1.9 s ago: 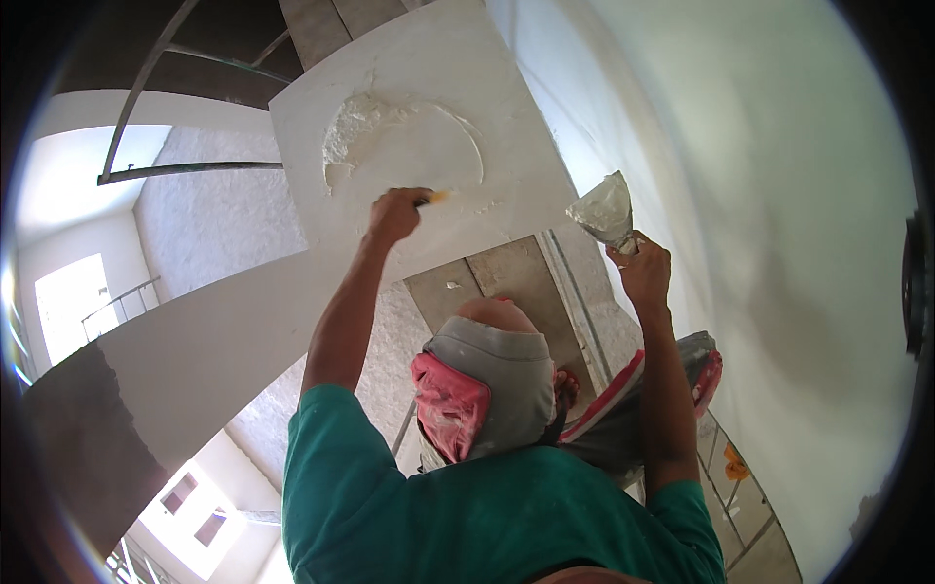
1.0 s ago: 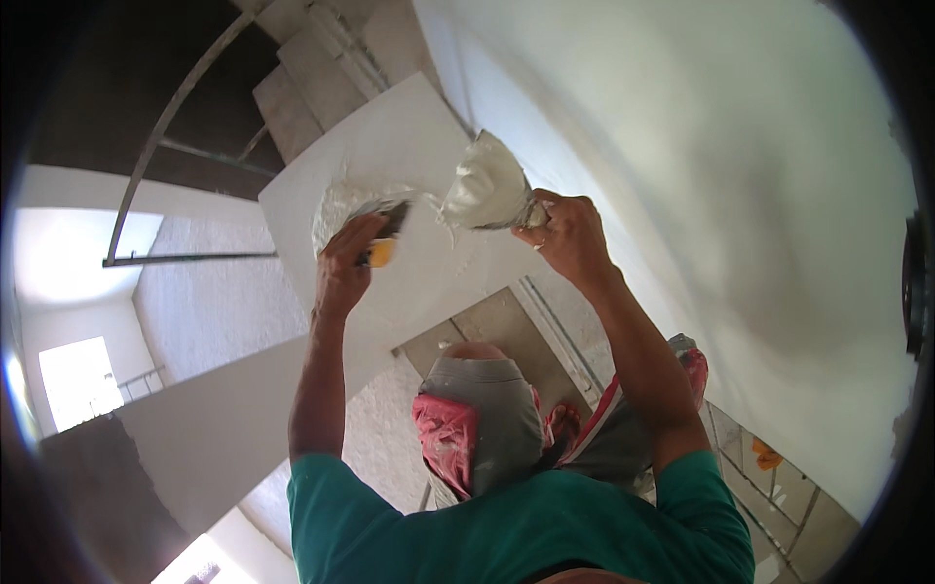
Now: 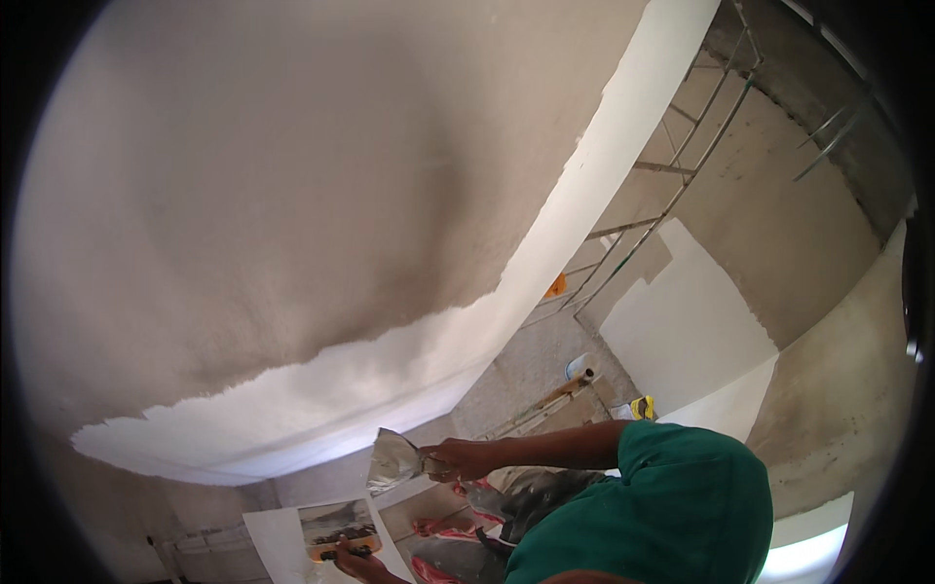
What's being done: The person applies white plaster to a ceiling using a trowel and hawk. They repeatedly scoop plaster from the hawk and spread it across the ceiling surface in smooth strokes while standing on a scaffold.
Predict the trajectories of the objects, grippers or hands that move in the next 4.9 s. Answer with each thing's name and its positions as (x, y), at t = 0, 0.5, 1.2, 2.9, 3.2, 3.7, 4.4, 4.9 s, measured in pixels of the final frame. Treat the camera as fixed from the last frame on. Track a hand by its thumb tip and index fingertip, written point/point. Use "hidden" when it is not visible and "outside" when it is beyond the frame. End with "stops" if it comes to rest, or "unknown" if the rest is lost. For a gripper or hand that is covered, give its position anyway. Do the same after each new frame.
rectangular steel trowel with yellow and black handle: (339, 529) (401, 492) (519, 365) (447, 365) (440, 363) (454, 347) (582, 162) (478, 321)
triangular metal putty knife: (396, 461) (474, 366) (495, 301) (638, 382) (640, 384) (645, 388) (637, 377) (641, 370)
left hand: (341, 541)/(338, 538) (402, 504)/(389, 493) (517, 387)/(494, 374) (457, 372)/(436, 368) (449, 369)/(430, 366) (460, 347)/(440, 346) (587, 133)/(563, 149) outside
right hand: (434, 480)/(418, 462) (498, 404)/(493, 394) (513, 325)/(501, 320) (654, 393)/(650, 385) (657, 395)/(653, 387) (658, 401)/(655, 393) (649, 391)/(647, 385) (654, 382)/(653, 380)

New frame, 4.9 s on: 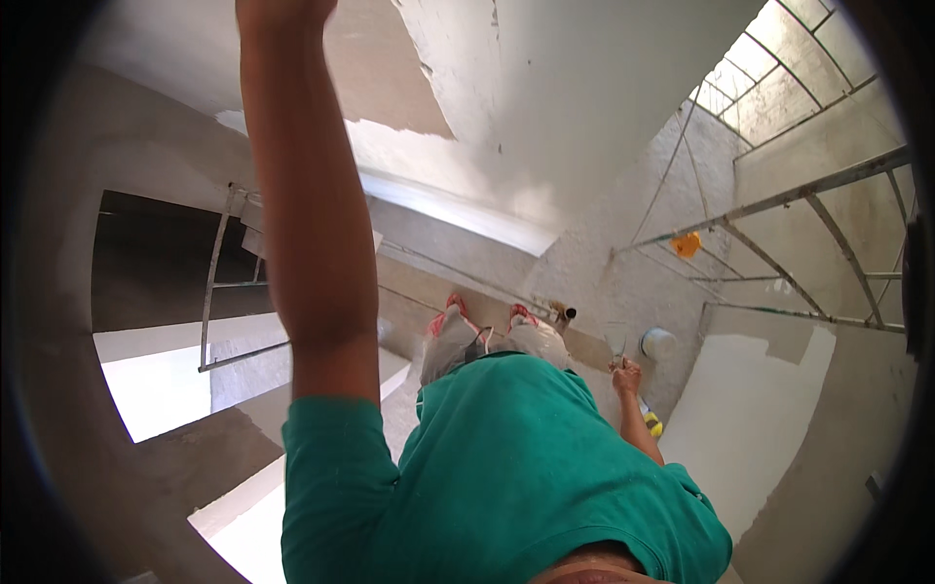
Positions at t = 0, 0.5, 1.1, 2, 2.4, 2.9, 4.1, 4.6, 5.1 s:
rectangular steel trowel with yellow and black handle: (445, 125) (460, 174) (454, 133) (474, 184) (484, 168) (468, 95) (477, 164) (449, 47) (451, 148)
triangular metal putty knife: (617, 342) (616, 374) (601, 370) (619, 378) (615, 380) (610, 351) (607, 366) (606, 341) (612, 356)
left hand: outside (458, 178)/(456, 175) (451, 129)/(451, 127) (468, 187)/(465, 181) (481, 166)/(479, 164) (460, 83)/(462, 88) (474, 163)/(475, 166) (435, 34)/(438, 44) (445, 151)/(437, 143)
right hand: (612, 364)/(616, 363) (609, 399)/(610, 396) (595, 395)/(602, 396) (617, 404)/(618, 403) (607, 404)/(610, 404) (606, 378)/(608, 375) (599, 390)/(603, 391) (601, 367)/(603, 363) (610, 385)/(613, 383)

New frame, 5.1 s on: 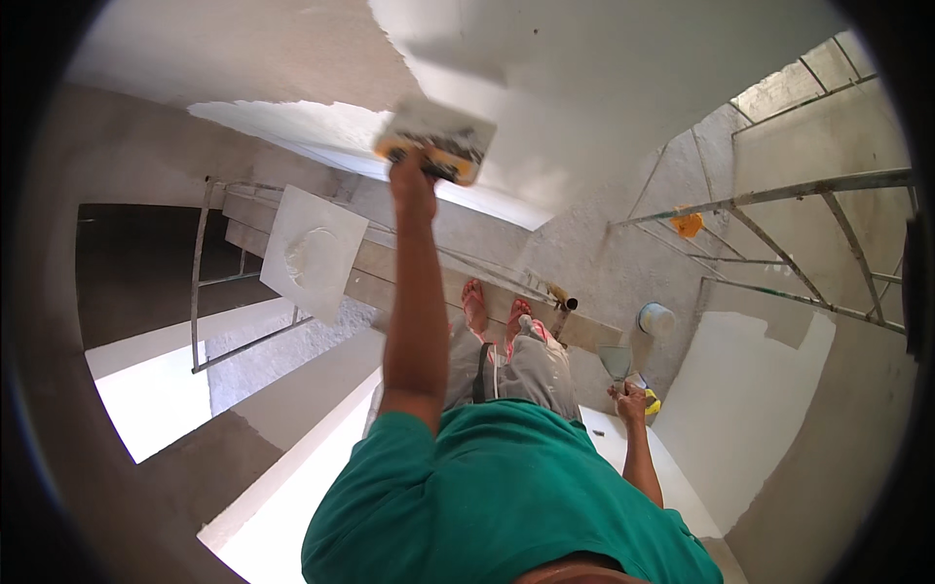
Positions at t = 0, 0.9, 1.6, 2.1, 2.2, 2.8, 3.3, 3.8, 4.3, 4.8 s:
rectangular steel trowel with yellow and black handle: (435, 140) (481, 57) (450, 170) (467, 149) (464, 145) outside (460, 163) (476, 149) (454, 3) (417, 35)
triangular metal putty knife: (617, 364) (613, 359) (620, 379) (613, 391) (614, 384) (610, 342) (619, 380) (607, 395) (611, 353) (616, 362)
left hand: (427, 146)/(418, 134) (472, 38)/(475, 47) (444, 174)/(439, 167) (464, 146)/(465, 149) (460, 140)/(461, 144) outside (455, 163)/(455, 163) (474, 145)/(475, 148) outside (379, 18)/(382, 7)
right hand: (613, 395)/(617, 393) (608, 385)/(611, 382) (615, 409)/(615, 407) (605, 416)/(608, 414) (605, 410)/(610, 409) (611, 374)/(609, 369) (616, 408)/(616, 405) (600, 421)/(603, 417) (609, 384)/(606, 379) (612, 394)/(610, 391)

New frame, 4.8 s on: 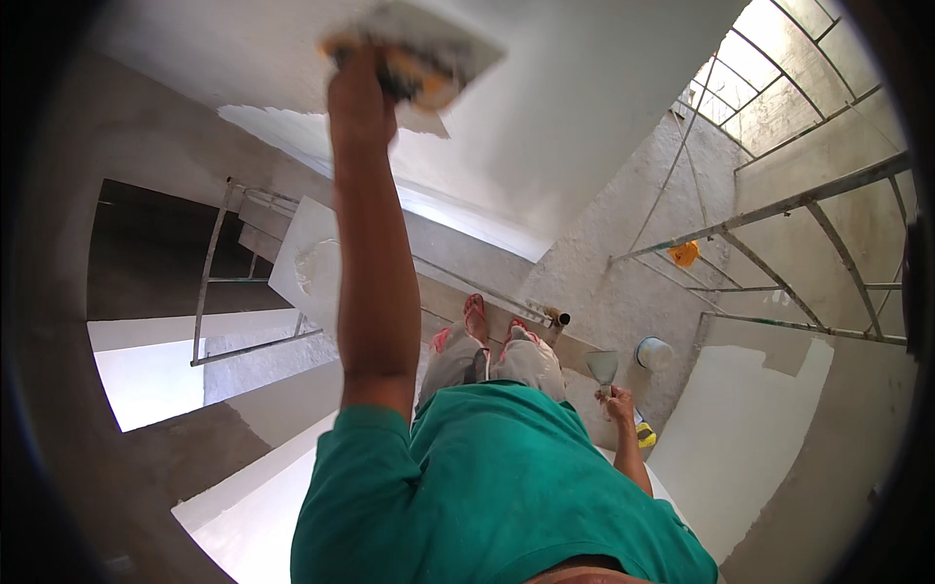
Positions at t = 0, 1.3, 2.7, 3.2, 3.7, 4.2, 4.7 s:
rectangular steel trowel with yellow and black handle: (413, 55) (422, 95) (472, 162) (436, 125) (488, 177) (463, 78) (445, 182)
triangular metal putty knife: (602, 368) (591, 368) (597, 399) (595, 377) (600, 401) (594, 369) (601, 386)
left hand: (386, 41)/(389, 34) (410, 85)/(412, 91) (467, 157)/(470, 164) (424, 121)/(426, 122) (481, 174)/(484, 180) (453, 64)/(455, 72) (434, 181)/(435, 178)
right hand: (598, 399)/(597, 396) (589, 397)/(591, 394) (594, 426)/(594, 422) (593, 405)/(596, 404) (601, 428)/(598, 421) (599, 398)/(595, 394) (606, 417)/(600, 410)

